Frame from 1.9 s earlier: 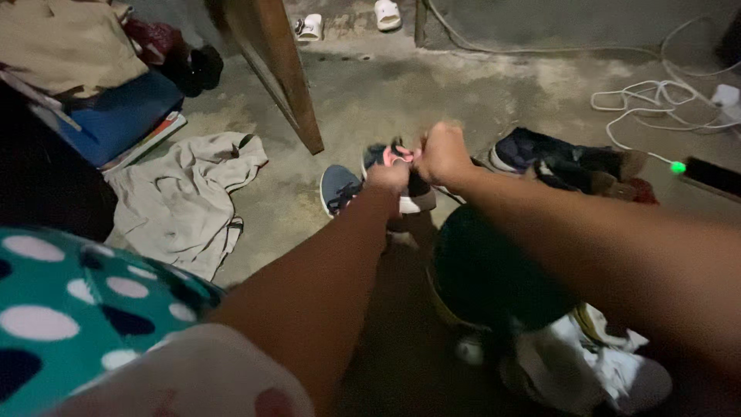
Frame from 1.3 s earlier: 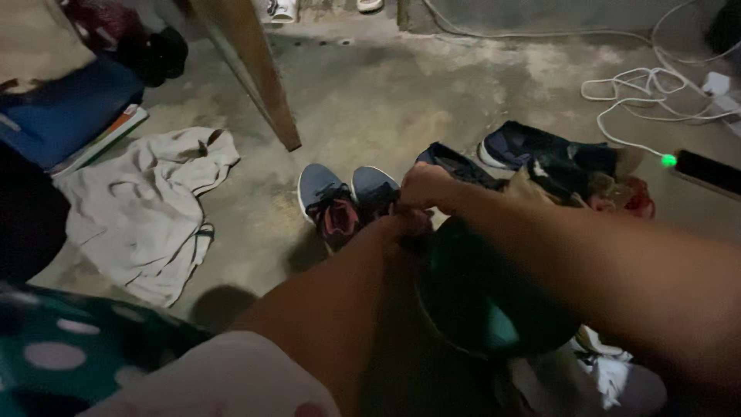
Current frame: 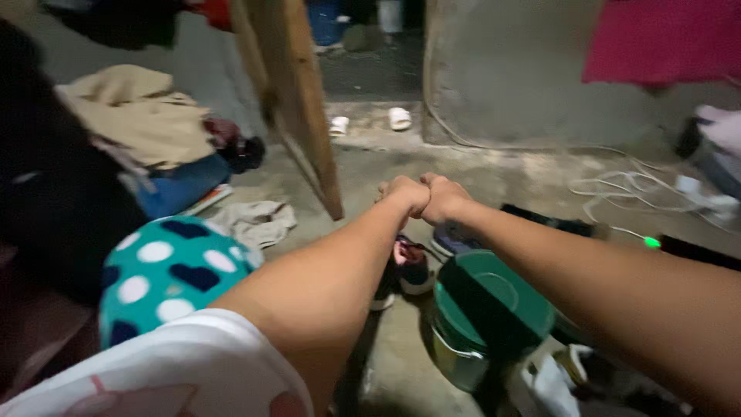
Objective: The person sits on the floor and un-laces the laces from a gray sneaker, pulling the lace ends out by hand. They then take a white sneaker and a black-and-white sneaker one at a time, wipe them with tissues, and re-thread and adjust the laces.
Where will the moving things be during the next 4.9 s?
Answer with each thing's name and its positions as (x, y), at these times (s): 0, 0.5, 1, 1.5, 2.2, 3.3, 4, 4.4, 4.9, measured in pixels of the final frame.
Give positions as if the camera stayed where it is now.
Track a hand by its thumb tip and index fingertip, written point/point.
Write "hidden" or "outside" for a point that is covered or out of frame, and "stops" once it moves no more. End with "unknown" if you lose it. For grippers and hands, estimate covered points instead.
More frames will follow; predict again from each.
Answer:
left hand: (422, 198)/(413, 197) (192, 157)/(186, 164) outside outside outside (148, 176)/(103, 154) (433, 125)/(410, 114) (516, 138)/(485, 120) (647, 159)/(611, 153)
right hand: (410, 214)/(421, 177) (192, 201)/(181, 166) outside outside outside (142, 197)/(126, 121) (429, 157)/(450, 95) (490, 170)/(526, 114) (616, 186)/(673, 123)

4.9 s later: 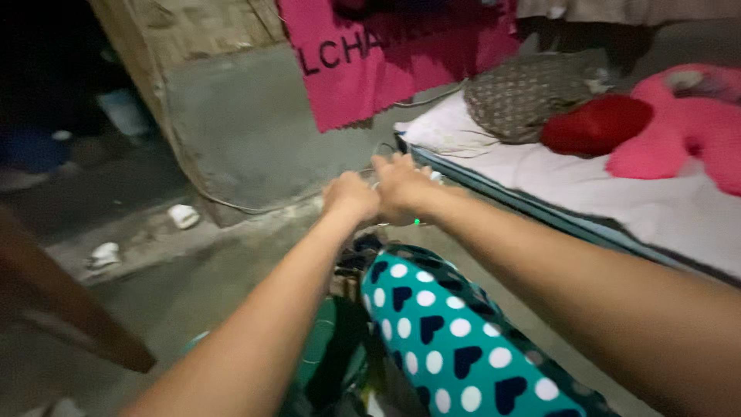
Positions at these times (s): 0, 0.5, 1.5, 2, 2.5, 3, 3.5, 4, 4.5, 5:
green wet wipes pack: hidden hidden hidden hidden hidden hidden hidden outside (720, 349) (474, 207)
left hand: (382, 188)/(360, 190) (719, 225)/(686, 181) outside outside outside outside outside outside outside/(739, 317) (450, 176)/(458, 165)
right hand: (372, 220)/(380, 159) (666, 228)/(686, 166) outside outside outside outside outside outside (711, 307)/(717, 268) (444, 184)/(455, 145)

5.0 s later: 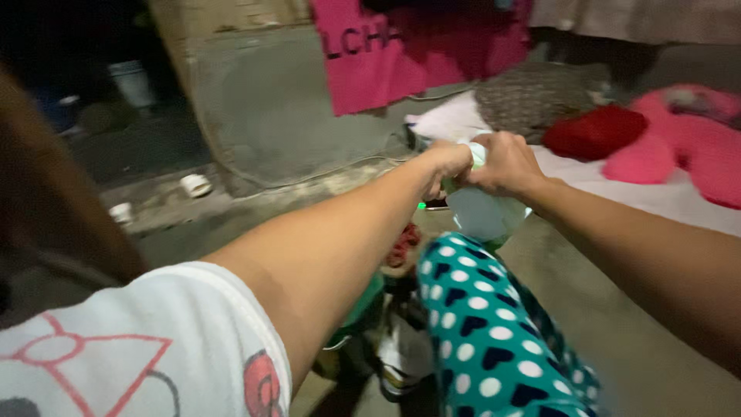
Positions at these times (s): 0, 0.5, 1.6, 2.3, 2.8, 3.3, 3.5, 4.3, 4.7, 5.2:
green wet wipes pack: (484, 203) (384, 209) (397, 207) (444, 231) (463, 257) (482, 283) (474, 278) (487, 258) stops
white wet wipe: hidden hidden hidden hidden hidden hidden (459, 331) (462, 328) (404, 260) (390, 258)
left hand: (466, 173)/(473, 166) (390, 201)/(398, 199) (386, 231)/(379, 236) (403, 243)/(397, 244) (408, 247)/(399, 249) (405, 250)/(395, 251) (402, 252)/(396, 253) (402, 256)/(396, 256) (404, 251)/(401, 256) (375, 248)/(376, 248)
right hand: (461, 179)/(472, 147) (385, 195)/(394, 177) (389, 227)/(408, 211) (438, 275)/(453, 261) (468, 293)/(477, 285) (465, 286)/(473, 283) (458, 327)/(466, 326) (469, 319)/(476, 323) (407, 252)/(402, 258) (398, 271)/(400, 269)

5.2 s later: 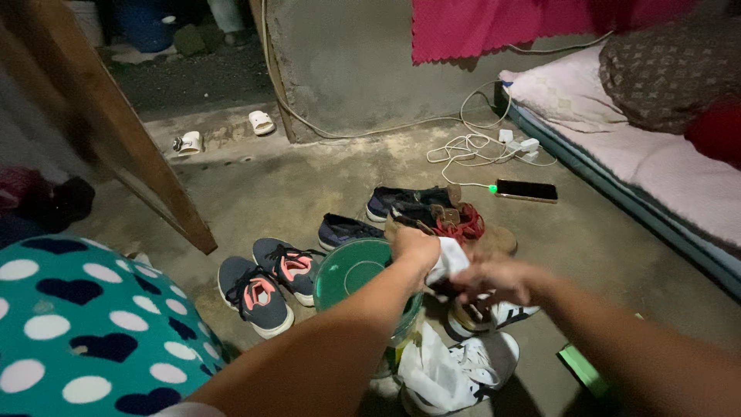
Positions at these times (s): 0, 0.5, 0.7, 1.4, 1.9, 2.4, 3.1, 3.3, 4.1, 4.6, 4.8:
white wet wipe: (447, 259) (433, 246) (430, 247) (443, 256) (469, 277) (489, 270) (429, 195) (428, 197) (420, 193) (403, 211) (371, 230)
crumpled white wipe: (428, 365) (449, 331) (480, 296) (426, 309) stops
white sneaker with black stripes: (463, 372) (463, 372) (463, 372) (463, 372) (475, 367) (488, 365) (372, 248) (364, 247) (362, 238) (362, 238) (372, 232)
left hand: (430, 242)/(432, 243) (411, 226)/(418, 237) (406, 227)/(416, 235) (430, 243)/(438, 245) (473, 338)/(471, 345) (480, 371)/(471, 373) (386, 231)/(378, 210) (381, 242)/(366, 224) (378, 230)/(360, 245) (369, 231)/(362, 236) (364, 229)/(361, 232)
right hand: (453, 280)/(456, 274) (455, 305)/(448, 310) (465, 269)/(457, 276) (446, 240)/(432, 258) (477, 274)/(479, 280) (495, 262)/(493, 265) (439, 183)/(442, 172) (433, 181)/(439, 176) (424, 183)/(418, 180) (411, 222)/(403, 205) (405, 252)/(369, 231)

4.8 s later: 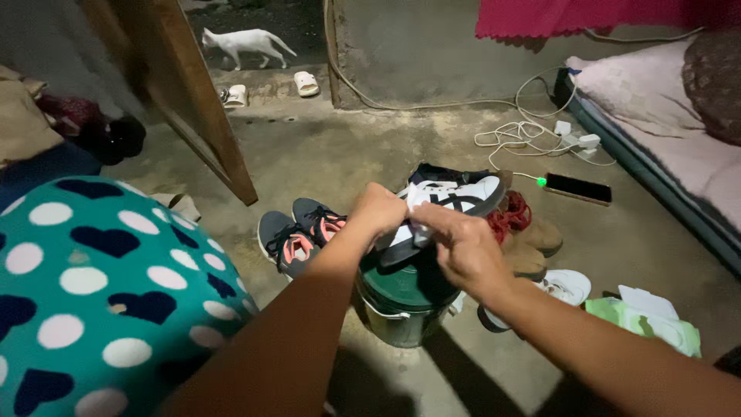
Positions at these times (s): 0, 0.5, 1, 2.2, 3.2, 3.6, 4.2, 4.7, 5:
white wet wipe: (418, 211) (417, 209) (428, 205) (518, 208) (528, 221) (524, 224) (481, 219) (486, 222) (513, 215)
white sneaker with black stripes: (438, 213) (432, 216) (432, 219) (444, 245) (450, 247) (450, 248) (444, 247) stops
left hand: (406, 209)/(401, 212) (414, 214)/(406, 216) (415, 216)/(405, 215) (400, 218)/(399, 217) (421, 203)/(405, 188) (457, 238)/(453, 218) (439, 220)/(424, 209) (438, 219)/(424, 206) (442, 224)/(421, 209)
right hand: (450, 239)/(417, 212) (454, 227)/(422, 204) (453, 223)/(431, 207) (520, 193)/(522, 195) (531, 214)/(523, 206) (529, 198)/(525, 204) (492, 242)/(486, 225) (497, 258)/(484, 236) (521, 213)/(516, 211)

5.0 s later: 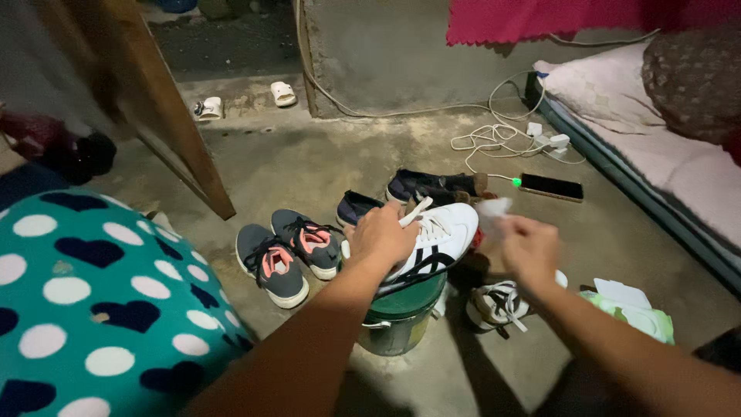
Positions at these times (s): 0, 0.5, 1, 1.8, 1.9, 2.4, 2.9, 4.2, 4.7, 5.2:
white wet wipe: (492, 217) (476, 206) (453, 214) (514, 208) (510, 206) (499, 213) (521, 194) (453, 202) (532, 187) (460, 207)
white sneaker with black stripes: (424, 248) (424, 242) (423, 244) (422, 246) (420, 247) (423, 244) (407, 206) (413, 221) (425, 223) (414, 224)
left hand: (423, 228)/(403, 214) (435, 262)/(408, 217) (434, 261)/(408, 217) (410, 233)/(401, 224) (419, 236)/(397, 224) (411, 223)/(409, 224) (407, 210)/(410, 202) (429, 226)/(427, 223) (425, 228)/(419, 220) (433, 233)/(427, 223)
right hand: (499, 214)/(494, 212) (471, 220)/(476, 222) (461, 231)/(455, 214) (520, 191)/(509, 193) (511, 194)/(508, 196) (509, 204)/(493, 198) (549, 181)/(532, 177) (488, 220)/(465, 188) (560, 205)/(555, 190) (469, 210)/(454, 189)

